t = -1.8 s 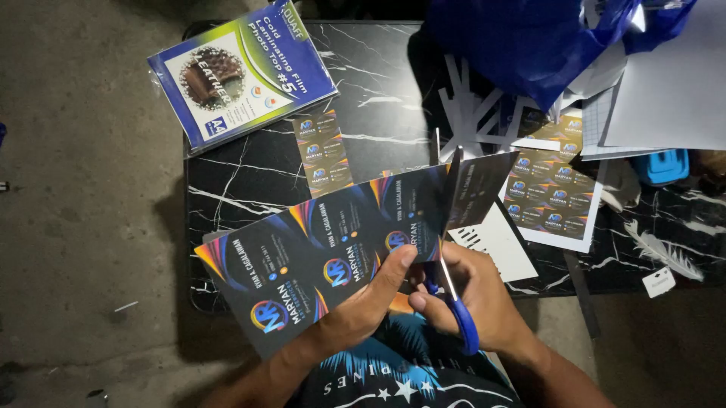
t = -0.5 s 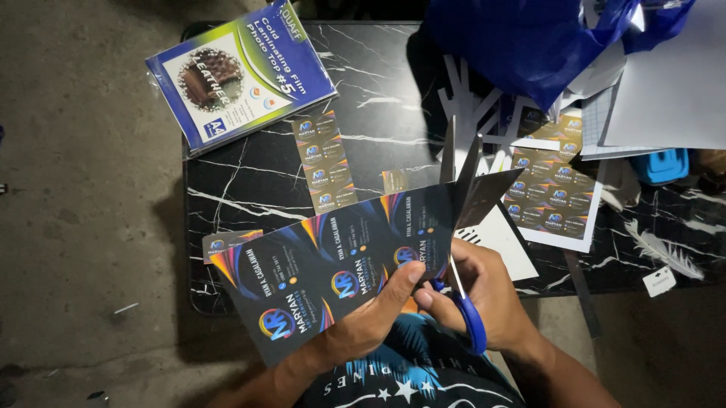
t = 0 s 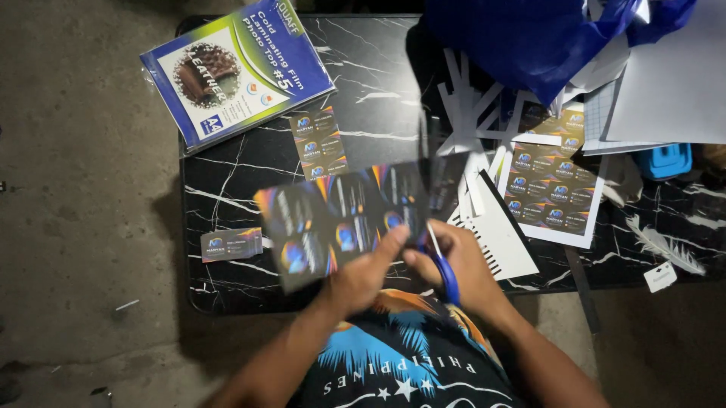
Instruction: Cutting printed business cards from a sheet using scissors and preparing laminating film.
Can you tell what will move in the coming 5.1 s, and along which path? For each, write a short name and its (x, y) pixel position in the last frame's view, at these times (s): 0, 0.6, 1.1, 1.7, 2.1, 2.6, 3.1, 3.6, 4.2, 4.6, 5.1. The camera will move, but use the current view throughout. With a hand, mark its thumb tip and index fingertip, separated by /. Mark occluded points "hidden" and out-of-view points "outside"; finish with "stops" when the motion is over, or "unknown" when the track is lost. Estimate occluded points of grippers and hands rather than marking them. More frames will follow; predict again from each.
blue-handled scissors: (432, 232) (406, 200) (425, 204) (413, 263) (414, 261) (414, 262) (413, 260) (414, 259) (420, 257) (420, 254) (424, 250)
printed business card strip: (346, 222) (335, 201) (329, 190) (354, 189) (358, 187) (359, 187) (361, 187) (363, 190) (374, 197) (374, 197) (359, 216)
single business card: (447, 184) (394, 182) (397, 185) hidden hidden hidden hidden hidden hidden hidden hidden
left hand: (400, 232)/(404, 225) (366, 209)/(358, 198) (340, 210)/(339, 203) (369, 218)/(368, 203) (375, 218)/(375, 205) (376, 219)/(376, 206) (377, 220)/(375, 209) (380, 224)/(376, 213) (388, 234)/(387, 219) (387, 230)/(388, 217) (393, 238)/(399, 227)
right hand: (405, 258)/(403, 243) (388, 215)/(389, 220) (405, 233)/(406, 221) (391, 311)/(398, 286) (391, 309)/(396, 285) (392, 309)/(398, 288) (394, 302)/(402, 293) (395, 302)/(405, 296) (398, 299)/(402, 284) (401, 296)/(409, 290) (401, 291)/(407, 278)

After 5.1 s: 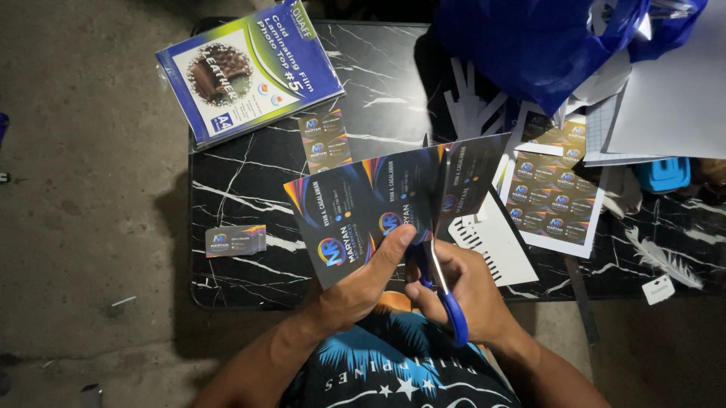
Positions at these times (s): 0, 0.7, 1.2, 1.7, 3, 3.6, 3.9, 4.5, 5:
blue-handled scissors: (432, 252) (439, 247) (442, 241) (445, 240) (425, 182) (404, 250) (415, 253) (422, 260) (422, 259)
printed business card strip: (372, 215) (372, 221) (376, 227) (379, 231) (369, 198) (369, 155) (403, 165) (413, 164) (414, 164)
single business card: (472, 177) (475, 182) (476, 189) (474, 189) (409, 186) hidden hidden hidden hidden
left hand: (405, 238)/(410, 227) (411, 243)/(417, 241) (413, 251)/(419, 246) (415, 253)/(419, 245) (374, 216)/(377, 209) (362, 192)/(362, 178) (390, 205)/(386, 172) (396, 208)/(395, 172) (396, 207)/(397, 174)
right hand: (409, 291)/(414, 278) (409, 284)/(408, 268) (414, 282)/(409, 261) (415, 278)/(413, 261) (403, 207)/(405, 201) (390, 296)/(394, 274) (395, 298)/(401, 277) (400, 306)/(402, 278) (400, 305)/(401, 277)

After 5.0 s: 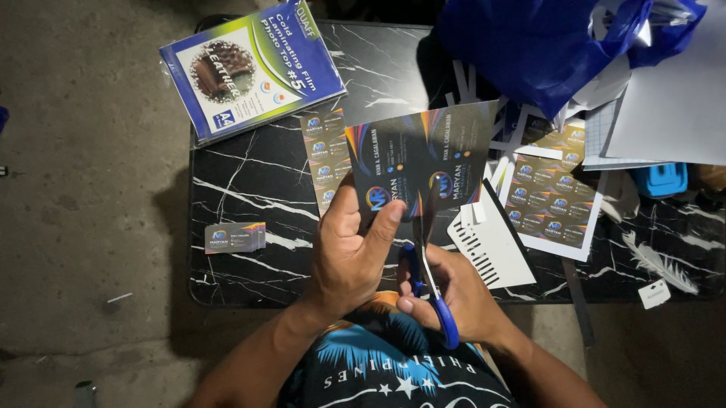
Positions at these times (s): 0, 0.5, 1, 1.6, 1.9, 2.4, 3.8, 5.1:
blue-handled scissors: (423, 260) (423, 260) (423, 260) (424, 258) (429, 254) (432, 253) (438, 246) (435, 269)
printed business card strip: (419, 164) (419, 165) (421, 165) (423, 169) (412, 181) (411, 184) (408, 203) (408, 236)
single business card: hidden hidden hidden hidden (471, 168) (476, 167) (477, 178) (471, 213)
left hand: (400, 206)/(401, 174) (400, 208)/(401, 178) (400, 210)/(400, 174) (404, 212)/(402, 175) (407, 222)/(405, 182) (412, 220)/(409, 185) (421, 240)/(420, 223) (417, 218)/(419, 187)
right hand: (400, 304)/(401, 276) (399, 304)/(403, 280) (401, 300)/(410, 289) (402, 299)/(409, 293) (404, 297)/(404, 275) (407, 293)/(412, 281) (412, 287)/(407, 265) (409, 308)/(406, 291)

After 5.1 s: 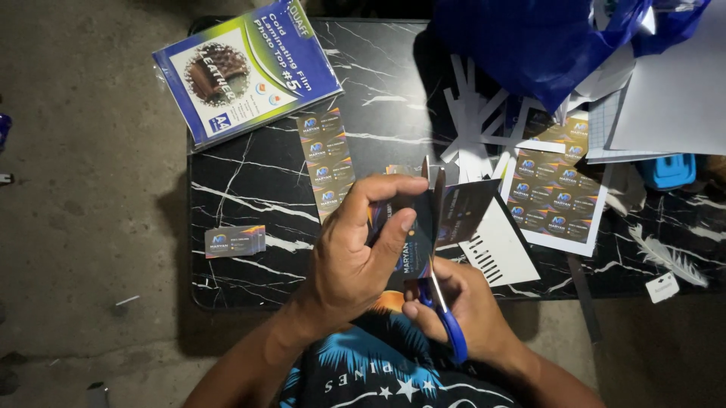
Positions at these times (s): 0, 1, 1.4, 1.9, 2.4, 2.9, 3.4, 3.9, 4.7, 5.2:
blue-handled scissors: (433, 267) (440, 255) (439, 254) (400, 234) (417, 226) (415, 211) (435, 199) (420, 219) (429, 203) (477, 172)
printed business card strip: (404, 235) (411, 243) (411, 242) (373, 224) (349, 226) (371, 215) (395, 195) (395, 195) hidden hidden
printed business card strip: (328, 171) (328, 171) (328, 171) (328, 171) (328, 171) (328, 171) (334, 177) (335, 178) (332, 180) (318, 240)
single business card: (465, 211) (469, 210) (452, 213) (410, 199) (364, 207) (385, 212) hidden hidden hidden hidden
left hand: (410, 217)/(412, 185) (416, 224)/(418, 193) (416, 222)/(415, 191) (377, 212)/(418, 171) (352, 214)/(373, 204) (385, 221)/(384, 207) (360, 236)/(353, 210) (342, 237)/(313, 207) (368, 237)/(356, 211) (371, 241)/(370, 222)
right hand: (408, 308)/(404, 290) (412, 299)/(406, 275) (411, 297)/(406, 272) (384, 267)/(380, 263) (391, 259)/(397, 252) (392, 240)/(399, 230) (416, 218)/(423, 216) (407, 239)/(413, 234) (395, 232)/(398, 228) (434, 217)/(440, 197)

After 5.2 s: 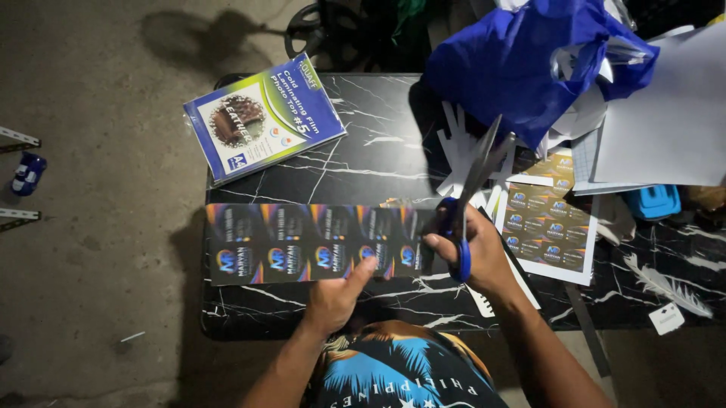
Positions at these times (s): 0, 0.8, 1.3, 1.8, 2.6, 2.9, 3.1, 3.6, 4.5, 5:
blue-handled scissors: (466, 202) (416, 288) (418, 289) (419, 288) (420, 291) (420, 291) (420, 289) (425, 286) (426, 279) (430, 276)
printed business card strip: (321, 243) (275, 236) (280, 234) (278, 234) (278, 241) (281, 241) (283, 242) (295, 247) (301, 248) (300, 260)
left hand: (371, 263)/(370, 245) (377, 241)/(376, 227) (383, 240)/(381, 228) (381, 241)/(382, 227) (383, 245)/(385, 233) (385, 246)/(386, 231) (386, 247)/(386, 235) (393, 252)/(396, 244) (395, 255)/(398, 252) (402, 267)/(409, 263)
right hand: (428, 241)/(434, 224) (393, 335)/(397, 307) (396, 334)/(397, 304) (395, 335)/(397, 304) (396, 328)/(406, 318) (399, 327)/(407, 319) (399, 325)/(404, 318) (398, 327)/(402, 309) (402, 319)/(401, 307) (403, 317)/(399, 289)

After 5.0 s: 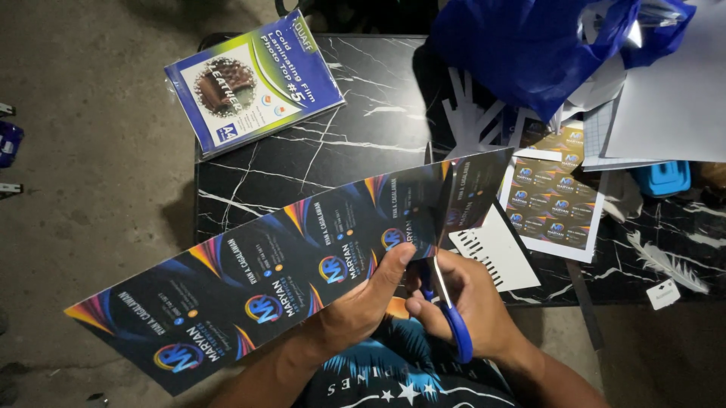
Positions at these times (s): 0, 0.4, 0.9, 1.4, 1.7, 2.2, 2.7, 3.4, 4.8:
blue-handled scissors: (437, 261) (434, 259) (443, 262) (442, 260) (444, 262) (445, 260) (422, 233) (402, 213) (424, 265)
printed business card strip: (289, 266) (285, 269) (287, 279) (291, 285) (290, 287) (291, 284) (308, 238) (325, 215) (335, 201)
single business card: (474, 190) (471, 190) (479, 203) (477, 210) (479, 212) (478, 209) (440, 193) (398, 198) hidden
left hand: (409, 255)/(416, 250) (406, 254)/(416, 245) (410, 266)/(415, 257) (412, 272)/(420, 269) (411, 276)/(416, 264) (411, 273)/(420, 261) (395, 243)/(396, 231) (370, 227)/(366, 216) (381, 224)/(384, 209)
right hand: (408, 305)/(403, 274) (410, 302)/(405, 280) (411, 302)/(406, 273) (412, 303)/(405, 270) (413, 302)/(405, 271) (414, 303)/(407, 272) (398, 268)/(397, 252) (384, 232)/(385, 236) (401, 312)/(409, 290)

